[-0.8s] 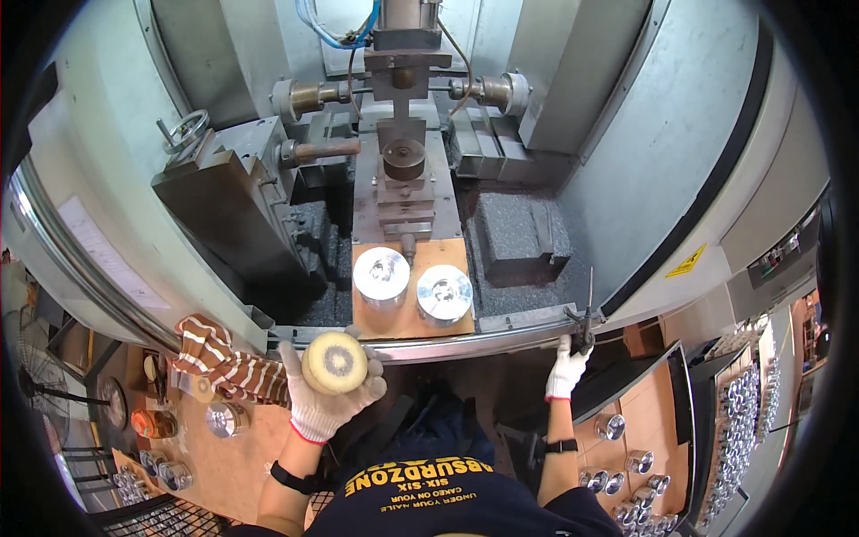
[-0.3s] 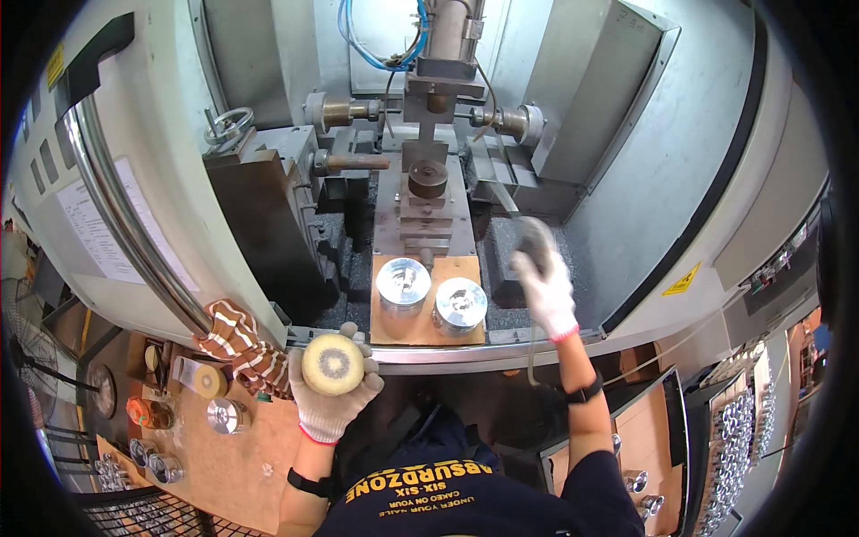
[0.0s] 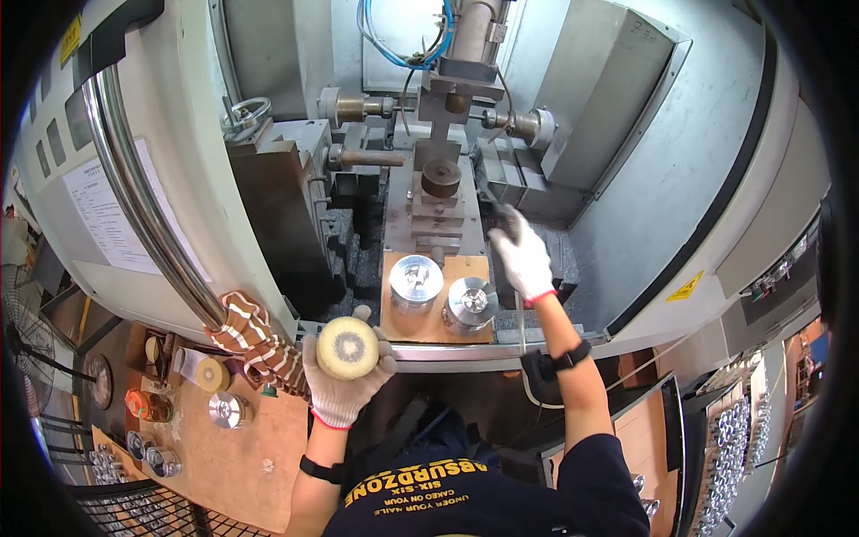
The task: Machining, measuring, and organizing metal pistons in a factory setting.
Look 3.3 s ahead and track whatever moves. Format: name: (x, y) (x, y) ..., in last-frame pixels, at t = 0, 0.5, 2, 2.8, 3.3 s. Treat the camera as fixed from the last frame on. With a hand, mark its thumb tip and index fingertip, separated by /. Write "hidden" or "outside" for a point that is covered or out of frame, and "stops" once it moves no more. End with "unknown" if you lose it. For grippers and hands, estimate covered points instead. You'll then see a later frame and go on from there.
round yellow abrasive wheel: (348, 348) (351, 312) (343, 323) (345, 319) (389, 361)
air blow gun: (501, 216) (597, 322) hidden hidden (577, 335)
shiny metal piston: (470, 305) (470, 305) (438, 157) (438, 154) (431, 158)
left hand: (305, 332)/(363, 311) (316, 301)/(368, 284) (306, 317)/(356, 292) (309, 310)/(360, 288) (362, 358)/(387, 342)
right hand: (498, 236)/(507, 212) (577, 342)/(609, 318) (430, 161)/(444, 133) (425, 148)/(438, 130) (383, 393)/(378, 328)

